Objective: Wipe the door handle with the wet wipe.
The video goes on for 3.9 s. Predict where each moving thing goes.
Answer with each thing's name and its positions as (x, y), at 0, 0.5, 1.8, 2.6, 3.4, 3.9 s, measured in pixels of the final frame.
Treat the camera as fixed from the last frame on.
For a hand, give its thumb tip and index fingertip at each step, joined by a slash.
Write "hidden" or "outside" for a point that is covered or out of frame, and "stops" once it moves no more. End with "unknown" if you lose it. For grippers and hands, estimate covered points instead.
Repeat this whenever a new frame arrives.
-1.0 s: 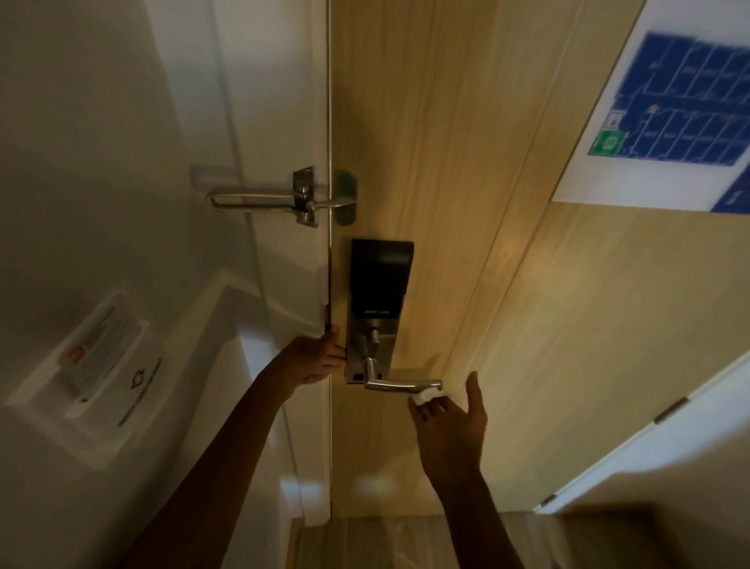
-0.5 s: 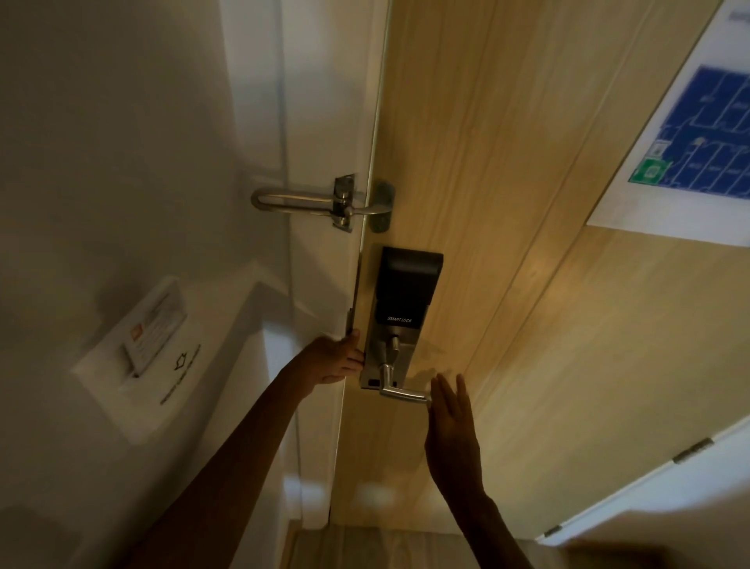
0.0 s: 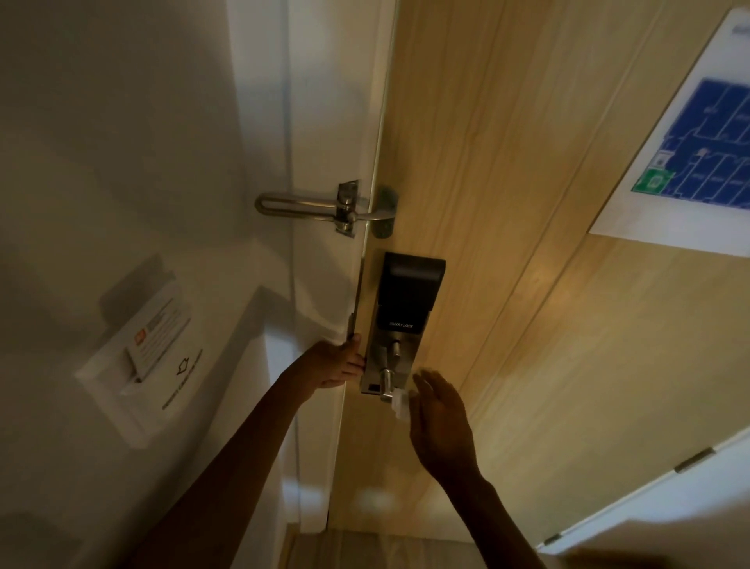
white wet wipe: (401, 405) (384, 388) (388, 375) (385, 380) stops
right hand: (408, 399)/(410, 380) (378, 402)/(388, 398) (378, 372)/(376, 373) (384, 371)/(397, 385) (378, 388)/(387, 388) (378, 391)/(388, 387)

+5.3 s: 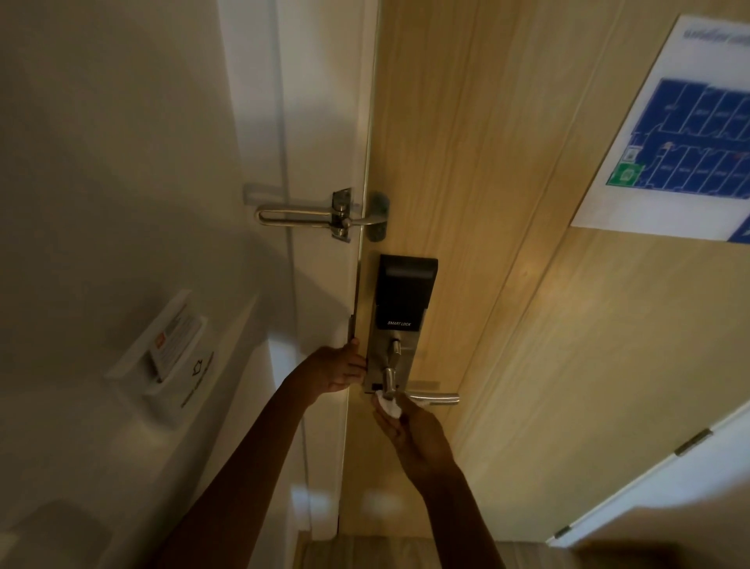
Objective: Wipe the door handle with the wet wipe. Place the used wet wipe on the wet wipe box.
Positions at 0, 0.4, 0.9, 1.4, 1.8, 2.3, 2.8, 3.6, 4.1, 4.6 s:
white wet wipe: (389, 406) (396, 398) (393, 391) (420, 401) (468, 394) (482, 398) (641, 450) outside outside outside
left hand: (359, 343)/(367, 367) (359, 343)/(365, 368) (359, 347)/(366, 368) (357, 351)/(363, 367) (361, 359)/(368, 368) (378, 369)/(381, 388) (527, 418)/(493, 407) outside outside outside
right hand: (392, 396)/(383, 391) (385, 390)/(377, 392) (385, 392)/(388, 387) (416, 403)/(413, 401) (464, 397)/(457, 398) (478, 398)/(474, 403) (634, 449)/(644, 465) outside outside outside

